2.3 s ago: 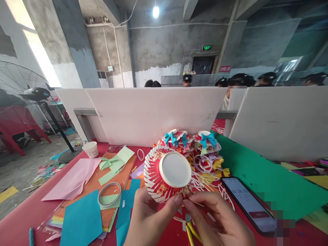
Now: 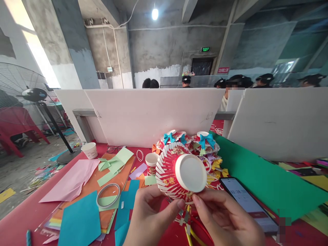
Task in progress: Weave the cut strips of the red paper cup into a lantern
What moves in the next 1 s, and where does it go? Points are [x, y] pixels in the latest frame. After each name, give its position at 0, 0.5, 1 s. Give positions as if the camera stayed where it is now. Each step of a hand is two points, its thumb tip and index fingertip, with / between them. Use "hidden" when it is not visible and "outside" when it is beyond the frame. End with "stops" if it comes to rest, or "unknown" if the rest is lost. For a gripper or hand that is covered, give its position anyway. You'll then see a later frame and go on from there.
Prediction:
left hand: [186, 197]/[188, 197] [184, 189]/[186, 189] [185, 190]/[183, 190]

